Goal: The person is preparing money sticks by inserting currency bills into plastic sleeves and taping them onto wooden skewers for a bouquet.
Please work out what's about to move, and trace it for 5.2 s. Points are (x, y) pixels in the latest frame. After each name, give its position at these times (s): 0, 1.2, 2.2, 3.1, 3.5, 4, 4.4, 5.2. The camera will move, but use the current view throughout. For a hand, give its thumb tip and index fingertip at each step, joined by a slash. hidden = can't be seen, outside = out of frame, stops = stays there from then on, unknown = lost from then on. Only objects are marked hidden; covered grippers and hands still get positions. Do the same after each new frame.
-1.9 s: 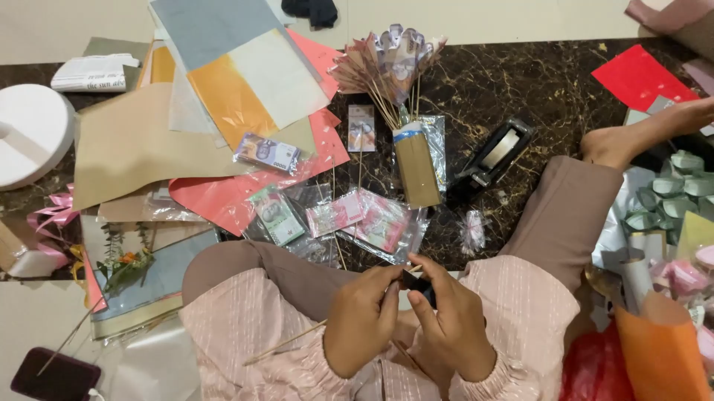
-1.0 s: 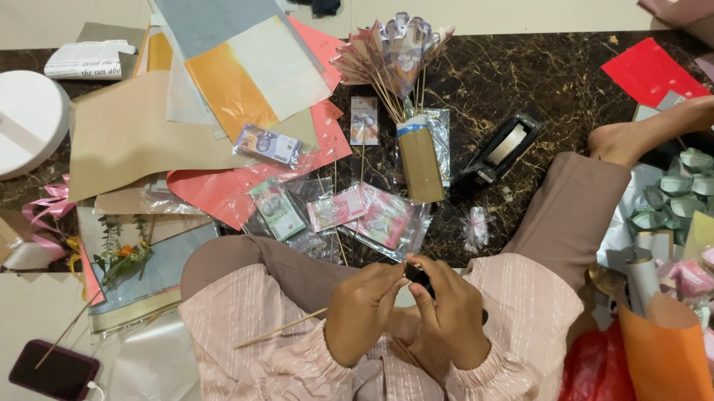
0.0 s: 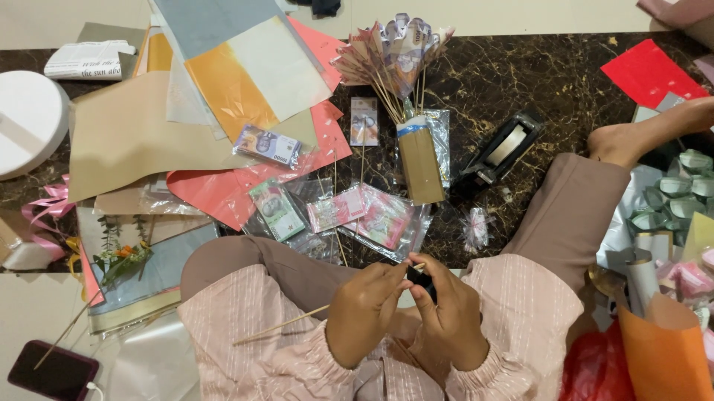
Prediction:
left hand: (406, 282)/(411, 261) (407, 274)/(405, 267) (399, 285)/(411, 261) (397, 283)/(407, 270) (402, 279)/(407, 273) (402, 287)/(411, 262) (398, 286)/(415, 265) (404, 281)/(409, 277)

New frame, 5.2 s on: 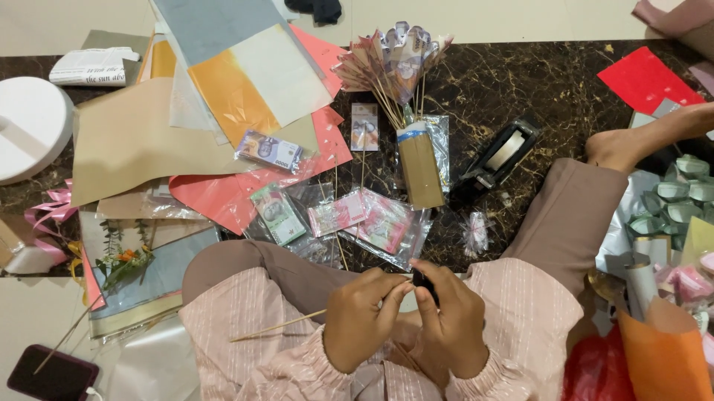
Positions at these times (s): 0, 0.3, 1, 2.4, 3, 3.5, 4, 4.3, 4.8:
left hand: (404, 285)/(410, 281) (407, 292)/(412, 261) (390, 287)/(410, 269) (393, 285)/(409, 269) (397, 289)/(411, 272) (405, 287)/(409, 274) (401, 289)/(411, 270) (405, 287)/(408, 281) (404, 285)/(404, 286)

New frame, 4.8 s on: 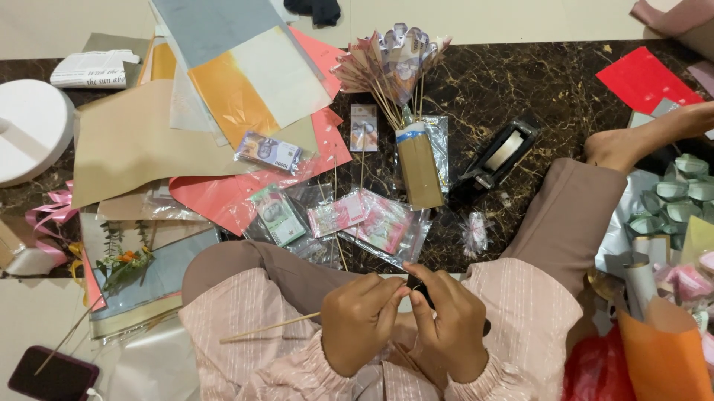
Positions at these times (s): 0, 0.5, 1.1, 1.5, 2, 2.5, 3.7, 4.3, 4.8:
wooden skewer: (317, 314) (321, 315) (319, 314) (323, 314) (319, 311) (322, 314) (321, 313) (326, 312) (331, 317)
left hand: (402, 285)/(402, 286) (400, 287)/(408, 280) (403, 287)/(403, 284) (401, 287)/(407, 282) (405, 287)/(406, 286) (403, 287)/(407, 283) (404, 284)/(407, 282) (402, 287)/(407, 273) (403, 292)/(411, 271)

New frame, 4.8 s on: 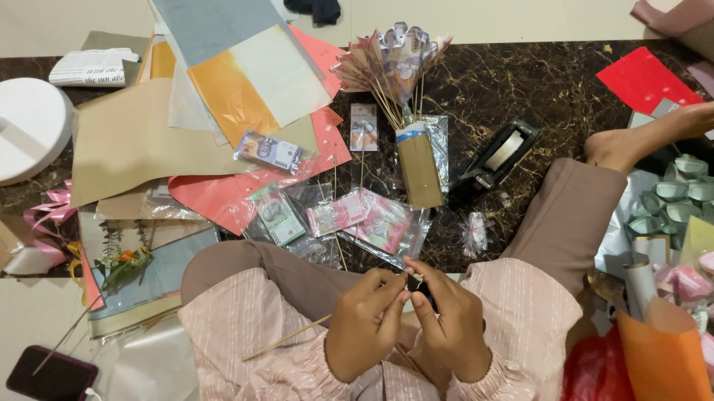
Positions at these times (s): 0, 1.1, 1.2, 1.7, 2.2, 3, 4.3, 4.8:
left hand: (404, 292)/(412, 271) (401, 288)/(407, 287) (404, 288)/(406, 288) (405, 290)/(408, 278) (404, 289)/(407, 275) (401, 289)/(404, 288) (404, 285)/(406, 276) (402, 284)/(409, 285)

